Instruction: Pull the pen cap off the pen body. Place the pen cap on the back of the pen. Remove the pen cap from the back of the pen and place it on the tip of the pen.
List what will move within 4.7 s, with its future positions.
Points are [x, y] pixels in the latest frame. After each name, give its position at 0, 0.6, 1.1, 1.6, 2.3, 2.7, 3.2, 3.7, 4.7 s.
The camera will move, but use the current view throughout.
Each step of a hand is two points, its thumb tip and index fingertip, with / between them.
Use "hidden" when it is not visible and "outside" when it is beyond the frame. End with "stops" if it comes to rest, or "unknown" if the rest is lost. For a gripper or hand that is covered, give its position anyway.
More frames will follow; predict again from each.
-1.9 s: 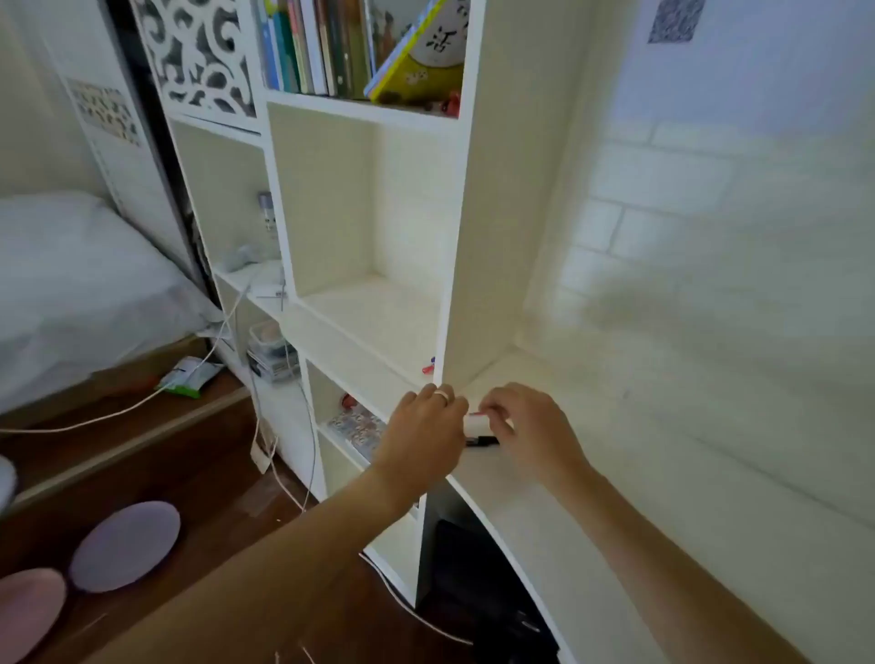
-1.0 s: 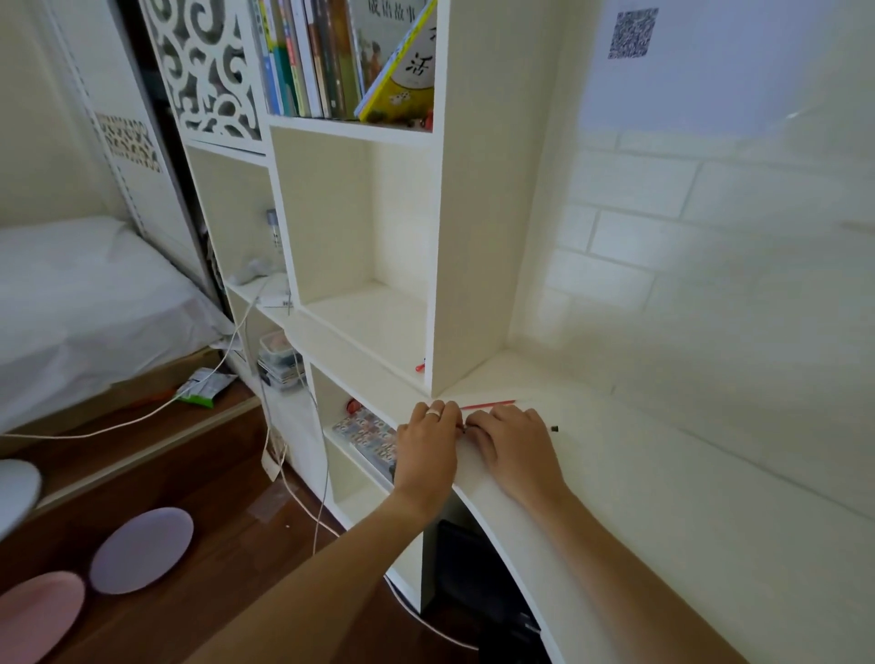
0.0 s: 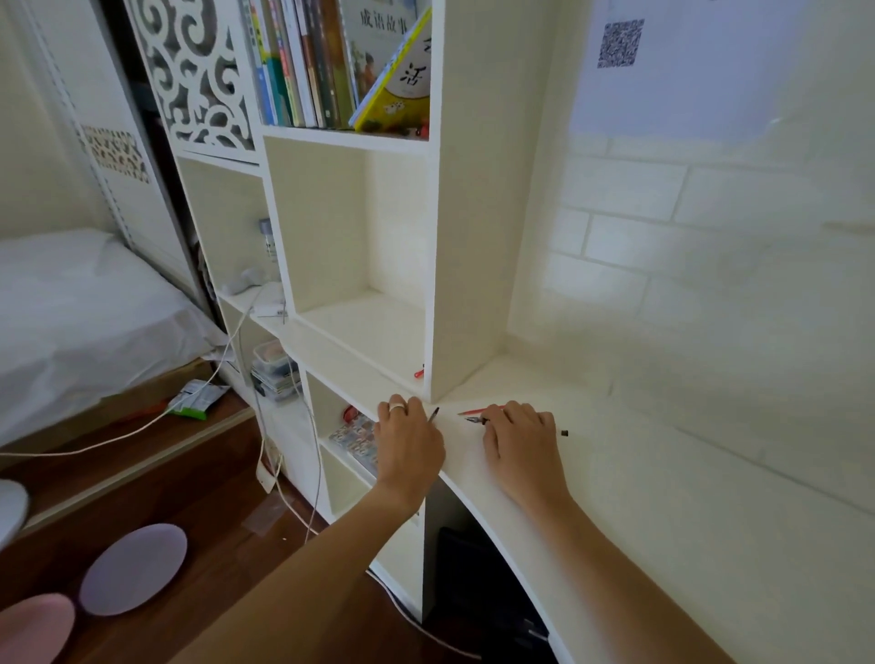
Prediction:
clear pen body with black grip: [517, 426] [519, 429] [517, 428] [515, 430] [506, 431] [515, 435] [537, 434] stops
left hand: [420, 423]/[420, 421] [430, 424]/[424, 424] [435, 425]/[429, 411] [462, 425]/[466, 427] [449, 425]/[457, 431] [449, 424]/[458, 429] [447, 405]/[458, 395] [457, 384]/[466, 383] [445, 407]/[458, 408]
right hand: [498, 424]/[490, 426] [501, 431]/[487, 427] [497, 426]/[485, 425] [489, 424]/[479, 430] [477, 433]/[480, 422] [482, 432]/[475, 425] [501, 428]/[496, 433] stops

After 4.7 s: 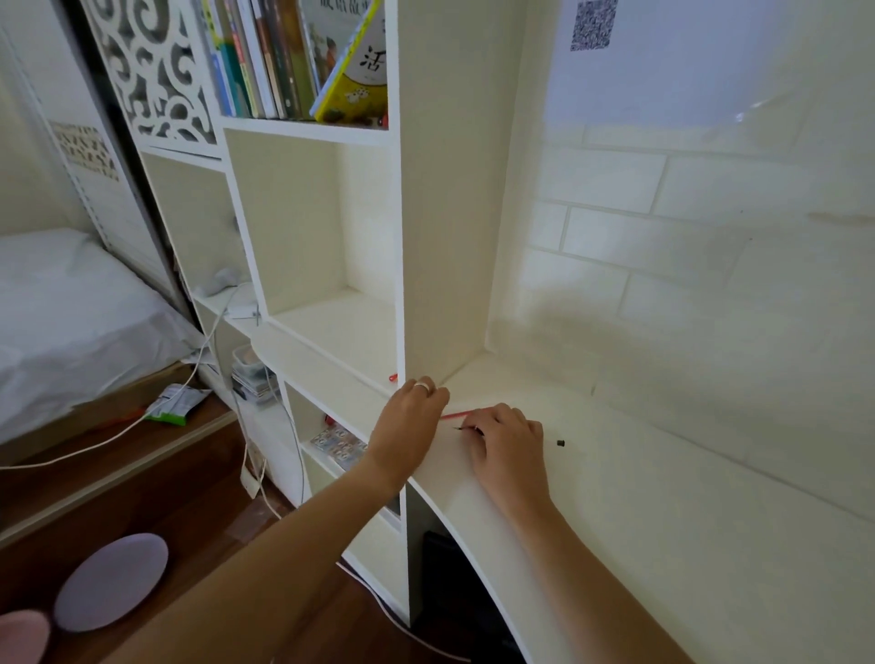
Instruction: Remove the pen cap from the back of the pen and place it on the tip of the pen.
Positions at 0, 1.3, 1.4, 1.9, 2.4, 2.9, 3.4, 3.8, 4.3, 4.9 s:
clear pen body with black grip: [513, 435] [512, 435] [512, 435] [527, 426] [581, 441] [523, 428] [523, 428] [543, 429] stops
left hand: [419, 413]/[433, 414] [433, 416]/[455, 409] [453, 432]/[459, 425] [428, 440]/[437, 439] [422, 438]/[428, 421] [425, 428]/[431, 423] [419, 418]/[432, 423] [397, 419]/[409, 408] [390, 428]/[402, 414] [389, 426]/[402, 414]
right hand: [478, 435]/[465, 427] [475, 429]/[465, 425] [476, 431]/[464, 425] [500, 438]/[486, 434] [553, 451]/[536, 433] [488, 430]/[478, 430] [486, 428]/[477, 428] [510, 417]/[502, 417] stops

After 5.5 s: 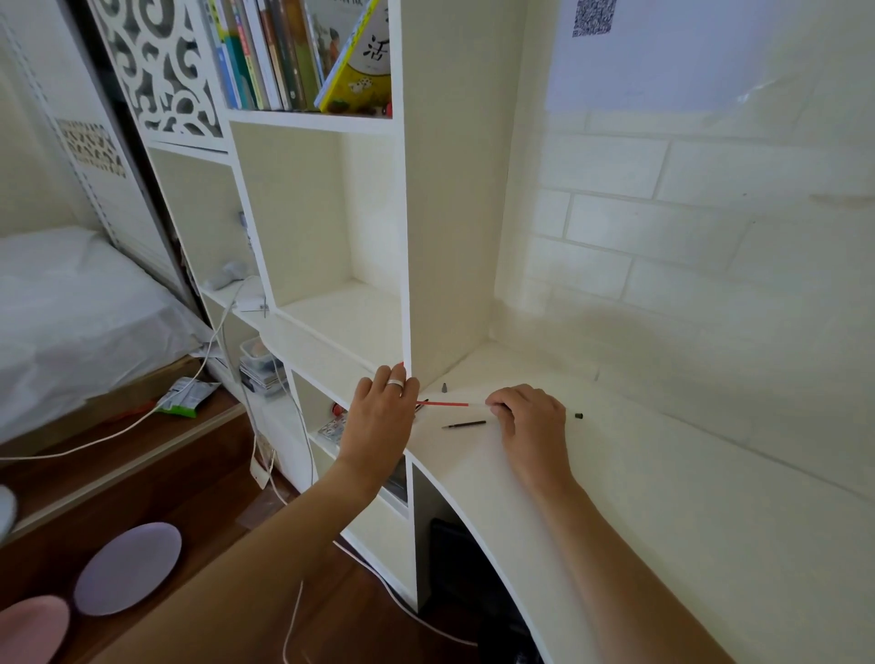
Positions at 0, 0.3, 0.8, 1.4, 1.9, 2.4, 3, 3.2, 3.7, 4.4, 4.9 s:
clear pen body with black grip: [535, 411] [534, 414] [524, 421] [514, 416] [509, 410] [523, 410] [526, 408] [525, 409] [520, 409] stops
red pen refill: [444, 404] [441, 402] [429, 401] [458, 406] [464, 404] [477, 399] [480, 398] [480, 397] [473, 401] stops
silver pen tip cone: [444, 387] [444, 387] [444, 387] [444, 387] [444, 387] [444, 387] [450, 391] [452, 393] [457, 396] [454, 392] [461, 399]
left hand: [388, 412]/[400, 397] [386, 407]/[397, 395] [374, 406]/[388, 388] [436, 400]/[443, 404] [451, 400]/[453, 401] [430, 384]/[442, 373] [449, 390]/[459, 388] [448, 395]/[456, 392] [453, 392]/[458, 392] [448, 391]/[454, 392] [456, 395]/[461, 394]
right hand: [504, 406]/[490, 407] [499, 407]/[488, 405] [491, 410]/[475, 400] [472, 409]/[474, 409] [478, 407]/[472, 407] [494, 403]/[490, 404] [498, 404]/[495, 402] [498, 404]/[494, 402] [491, 407]/[489, 404] [497, 403]/[491, 403] [489, 404]/[485, 403]

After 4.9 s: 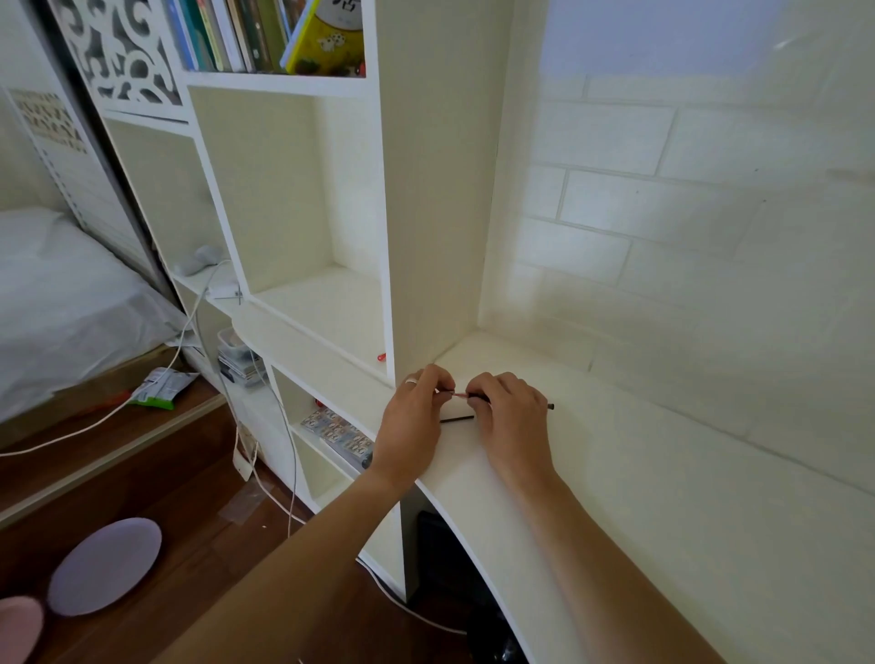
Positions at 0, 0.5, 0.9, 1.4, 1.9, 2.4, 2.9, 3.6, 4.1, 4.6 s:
left hand: [442, 388]/[447, 388] [447, 392]/[454, 391] [447, 392]/[453, 391] [447, 392]/[452, 392] [445, 392]/[450, 392] [445, 392]/[450, 392] [442, 394]/[450, 398] [404, 405]/[410, 383] [424, 399]/[427, 385] [441, 401]/[440, 388]

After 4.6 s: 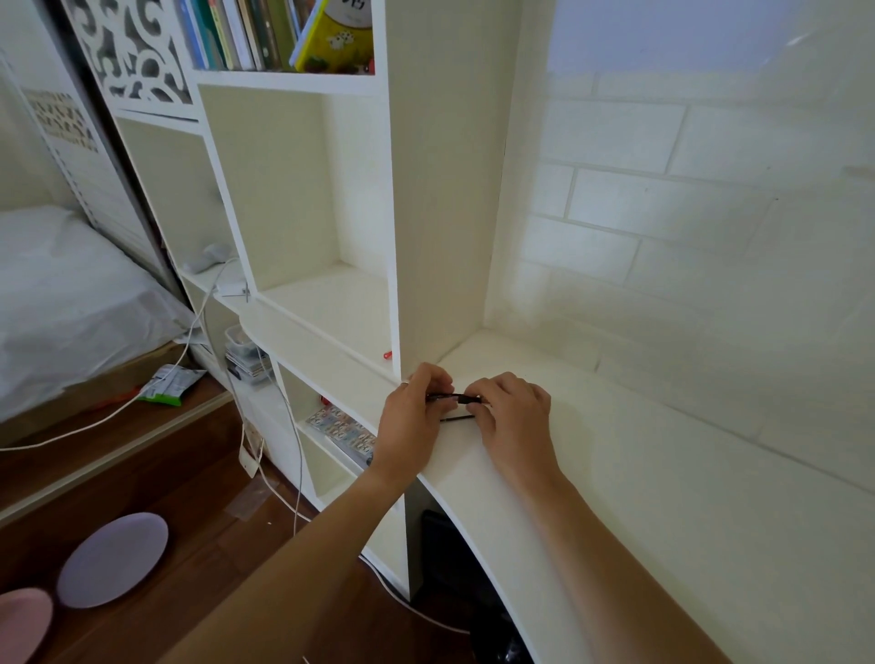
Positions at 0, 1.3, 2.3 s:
clear pen body with black grip: [498, 403] [478, 395] [475, 397]
left hand: [447, 399]/[446, 386] [425, 392]/[435, 385] [420, 396]/[426, 391]
right hand: [474, 403]/[467, 397] [499, 396]/[490, 384] [504, 397]/[494, 394]

